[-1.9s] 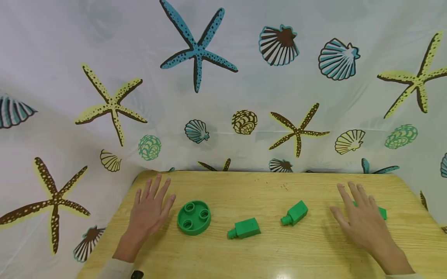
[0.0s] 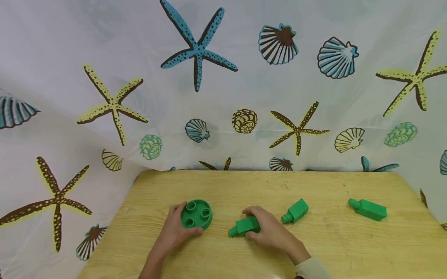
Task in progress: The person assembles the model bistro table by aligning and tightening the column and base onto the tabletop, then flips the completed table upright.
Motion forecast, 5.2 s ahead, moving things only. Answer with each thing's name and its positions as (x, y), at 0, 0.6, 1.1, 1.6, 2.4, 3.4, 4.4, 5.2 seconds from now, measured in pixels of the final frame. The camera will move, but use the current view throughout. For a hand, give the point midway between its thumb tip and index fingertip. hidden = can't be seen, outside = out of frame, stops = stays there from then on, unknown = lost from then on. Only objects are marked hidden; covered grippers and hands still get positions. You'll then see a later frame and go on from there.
round green top with three sockets: (196, 216) (209, 217) (230, 219) (249, 220) (252, 222) stops
green square leg with threaded tip: (246, 226) (254, 217) (269, 213) (277, 207) (268, 216) (266, 219) (264, 222) (258, 221)
left hand: (186, 207) (197, 209) (216, 211) (232, 211) stops
right hand: (230, 213) (239, 209) (255, 203) (262, 196) (251, 203) (250, 206) (254, 208) (245, 209)

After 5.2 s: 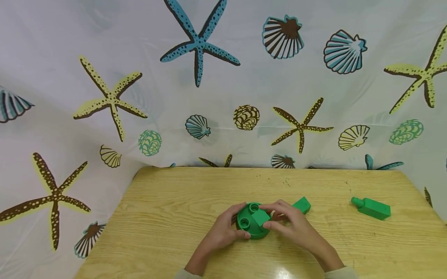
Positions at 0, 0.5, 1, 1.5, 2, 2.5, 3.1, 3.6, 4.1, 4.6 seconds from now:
green square leg with threaded tip: (259, 220) (259, 218) (259, 215) (261, 214) (263, 213) (266, 215) (268, 218) stops
right hand: (246, 207) (247, 206) (243, 202) (248, 200) (250, 201) (253, 203) (256, 209) (252, 210) (251, 210) (261, 202)

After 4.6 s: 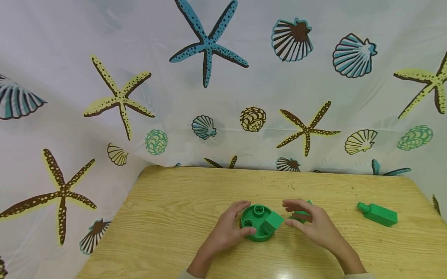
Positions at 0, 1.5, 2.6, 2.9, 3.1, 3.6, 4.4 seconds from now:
round green top with three sockets: (258, 222) (264, 217) stops
green square leg with threaded tip: (272, 223) (258, 221) (253, 216) stops
green square leg with threaded tip: (302, 212) (305, 211) (293, 212) (287, 214) (287, 213) (286, 211) (282, 213)
right hand: (266, 204) (286, 198) (279, 198) (273, 199) (271, 201) (270, 200) (264, 202)

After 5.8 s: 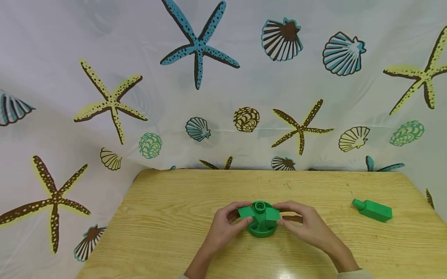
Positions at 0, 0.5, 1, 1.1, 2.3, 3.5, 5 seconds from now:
left hand: (238, 204) (238, 204) (237, 203) (237, 204) (237, 204) (237, 204) (262, 208)
right hand: (258, 206) (250, 205) (250, 201) (249, 200) (257, 200) (256, 207) (298, 200)

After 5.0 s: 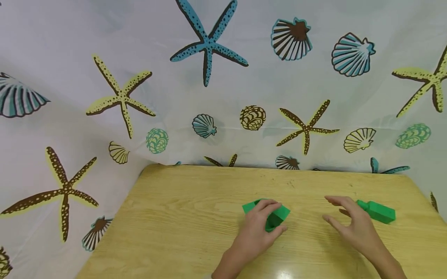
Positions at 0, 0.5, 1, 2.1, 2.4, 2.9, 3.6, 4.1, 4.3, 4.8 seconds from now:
green square leg with threaded tip: (251, 209) (251, 210) (252, 199) (266, 191) stops
green square leg with threaded tip: (279, 215) (279, 214) hidden (258, 214) (257, 213) (256, 213) stops
green square leg with threaded tip: (379, 212) (378, 211) (378, 210) (351, 203) (343, 201) (325, 198) (302, 196) (302, 198) (298, 200) (290, 204)
left hand: (266, 205) (269, 204) (261, 206) (248, 202) (247, 202) (247, 202) (248, 202) (248, 200) (247, 199) (246, 197)
right hand: (302, 199) (342, 198) (351, 201) (327, 192) (320, 190) (304, 192) (285, 191) (283, 190) (281, 190) (274, 192)

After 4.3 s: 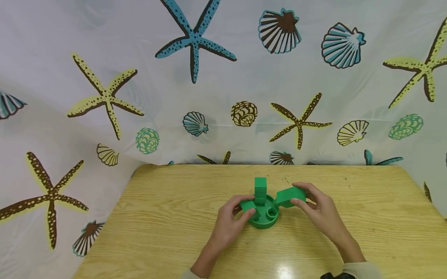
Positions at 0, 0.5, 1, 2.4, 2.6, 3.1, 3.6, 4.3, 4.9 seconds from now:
green square leg with threaded tip: (290, 197) (282, 201) (278, 204) (276, 209) (275, 209) (273, 210) (269, 210) (268, 207) (269, 204)
right hand: (274, 187) (267, 189) (263, 192) (262, 197) (264, 198) (262, 201) (255, 199) (255, 197) (253, 194)

